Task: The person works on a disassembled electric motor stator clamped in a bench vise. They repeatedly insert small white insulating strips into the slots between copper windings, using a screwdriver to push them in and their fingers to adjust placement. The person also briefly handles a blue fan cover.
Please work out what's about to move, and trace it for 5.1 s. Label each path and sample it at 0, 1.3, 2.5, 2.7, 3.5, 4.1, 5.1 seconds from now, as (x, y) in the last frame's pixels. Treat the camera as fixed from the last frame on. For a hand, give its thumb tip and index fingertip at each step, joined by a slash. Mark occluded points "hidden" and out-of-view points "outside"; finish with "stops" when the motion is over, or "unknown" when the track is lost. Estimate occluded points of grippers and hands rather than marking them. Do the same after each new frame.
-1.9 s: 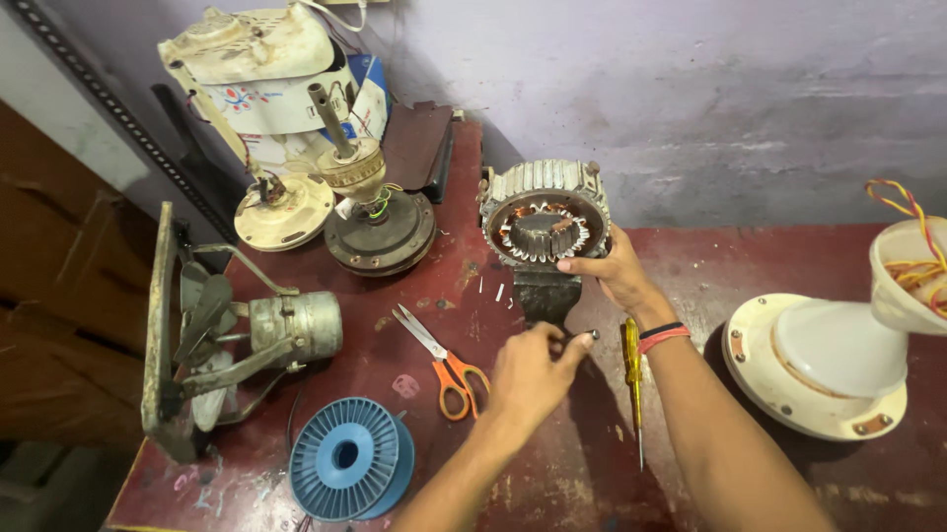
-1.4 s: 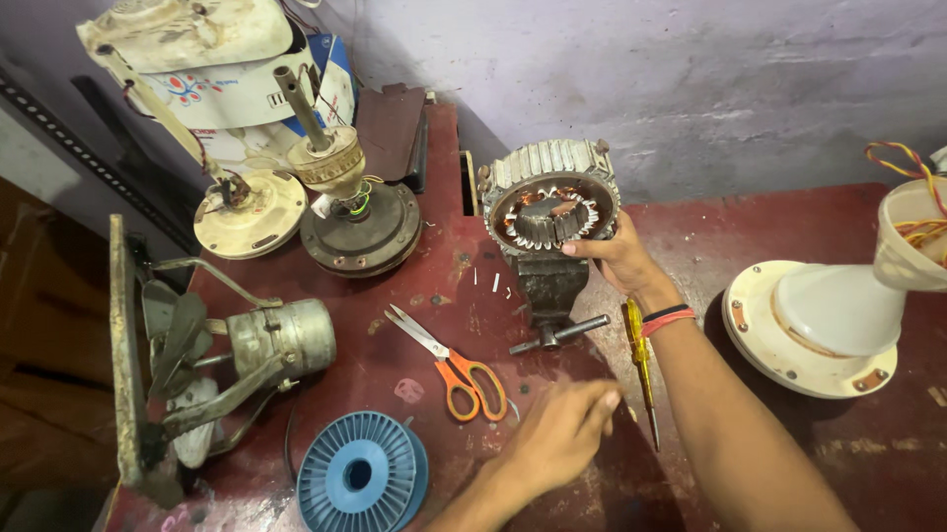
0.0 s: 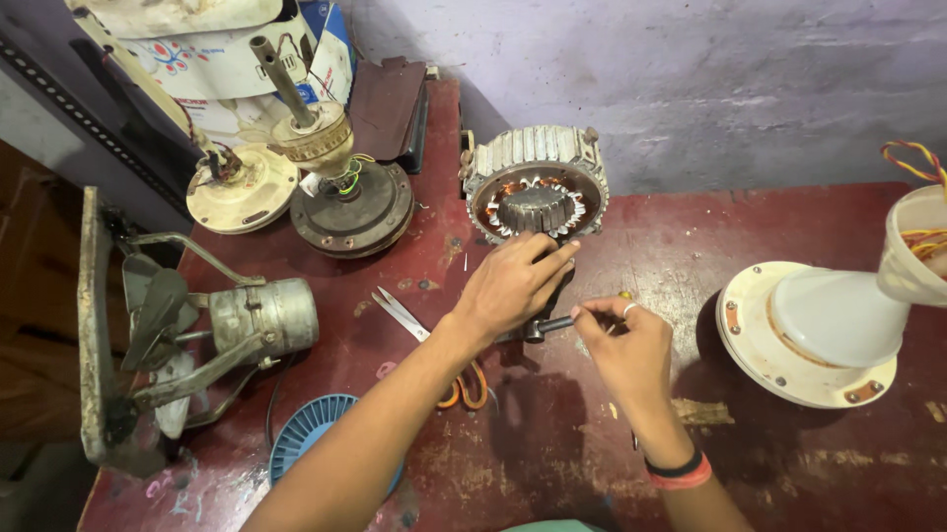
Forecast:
left hand: (567, 273)/(576, 248) (533, 256)/(519, 244) (534, 255)/(536, 215) (535, 257)/(535, 219) (543, 267)/(542, 255) (535, 244)/(519, 246) (533, 245)/(533, 204)
right hand: (579, 307)/(583, 306) (581, 249)/(588, 249) (548, 252)/(564, 248) (545, 261)/(559, 267) (546, 281)/(560, 282) (559, 267)/(560, 256) (553, 272)/(565, 266)

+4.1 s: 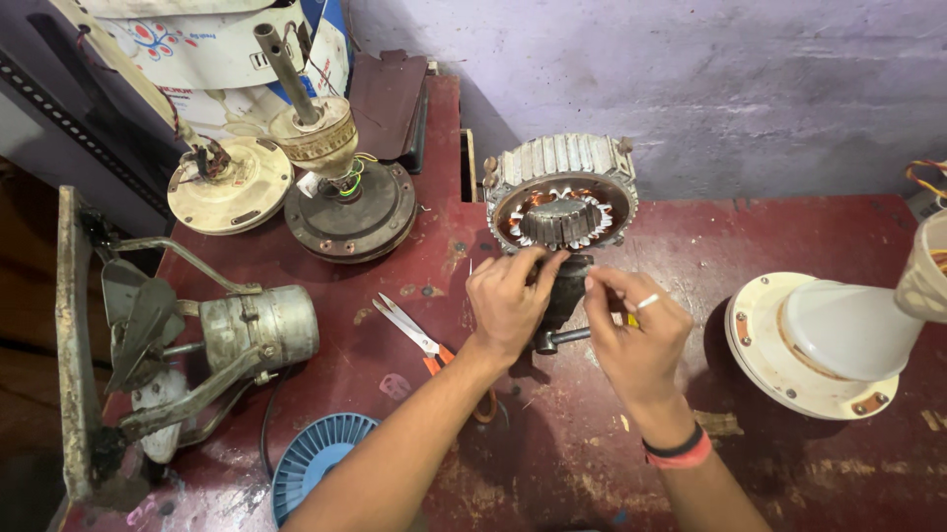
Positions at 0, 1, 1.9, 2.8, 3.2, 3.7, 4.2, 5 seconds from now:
left hand: (563, 254)/(546, 255) (560, 254)/(557, 211) (572, 260)/(557, 212) (581, 261)/(570, 195) (591, 261)/(570, 202) (583, 267)/(547, 216) (604, 297)/(581, 286) (572, 253)/(574, 267)
right hand: (593, 279)/(595, 268) (581, 283)/(591, 277) (577, 237)/(578, 247) (597, 236)/(647, 190) (593, 245)/(605, 174) (585, 243)/(602, 178) (584, 245)/(590, 186) (582, 243)/(583, 192)

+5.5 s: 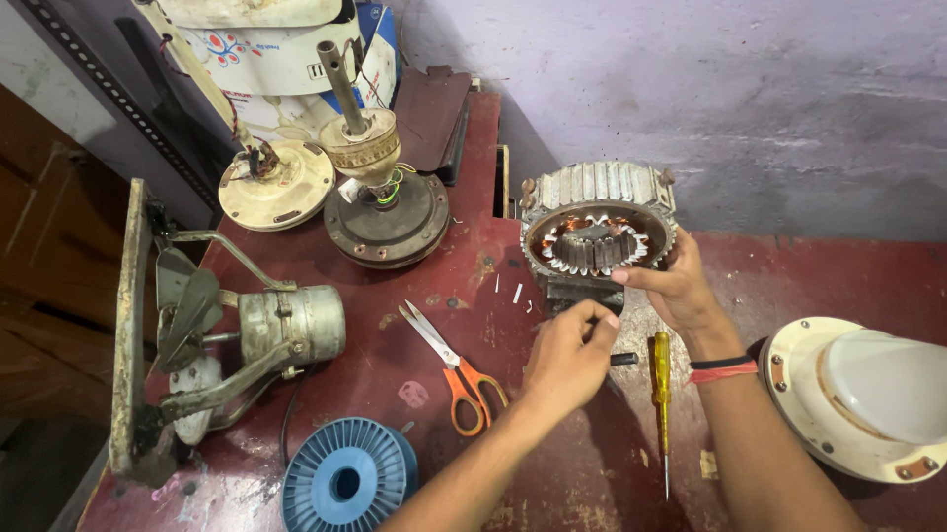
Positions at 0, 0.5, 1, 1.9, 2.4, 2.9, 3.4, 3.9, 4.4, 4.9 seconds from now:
blue plastic spool of copper wire: (348, 480) (348, 480) (348, 480) (348, 480) (348, 480) (348, 480) (446, 466) (523, 409) (495, 378) (424, 409)
left hand: (613, 318)/(612, 326) (635, 343)/(633, 347) (632, 353)/(630, 354) (631, 376)/(627, 378) (590, 425)/(589, 404) (454, 452)/(412, 352) (448, 514)/(433, 377) (522, 442)/(489, 310) (456, 367)/(429, 312) (326, 361)/(405, 314)
right hand: (617, 277)/(623, 221) (623, 278)/(631, 217) (624, 275)/(629, 217) (612, 282)/(624, 220) (617, 291)/(637, 214) (662, 381)/(672, 356) (542, 512)/(538, 447) (558, 462)/(568, 434) (552, 442)/(571, 379) (642, 490)/(641, 464)

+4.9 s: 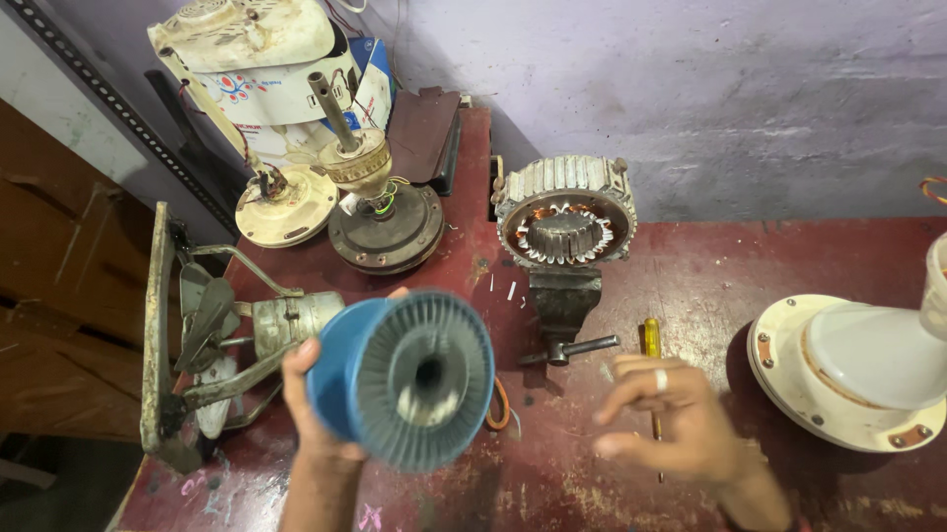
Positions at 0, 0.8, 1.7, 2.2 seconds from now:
blue plastic spool of copper wire: (400, 378) (356, 423) (384, 482) (365, 479)
left hand: (313, 338)/(388, 301) (323, 440)/(331, 339) (433, 503)/(382, 417) (563, 300)/(574, 265)
right hand: (602, 449)/(603, 427) (773, 381)/(780, 399) (660, 364)/(665, 356) (608, 284)/(624, 268)

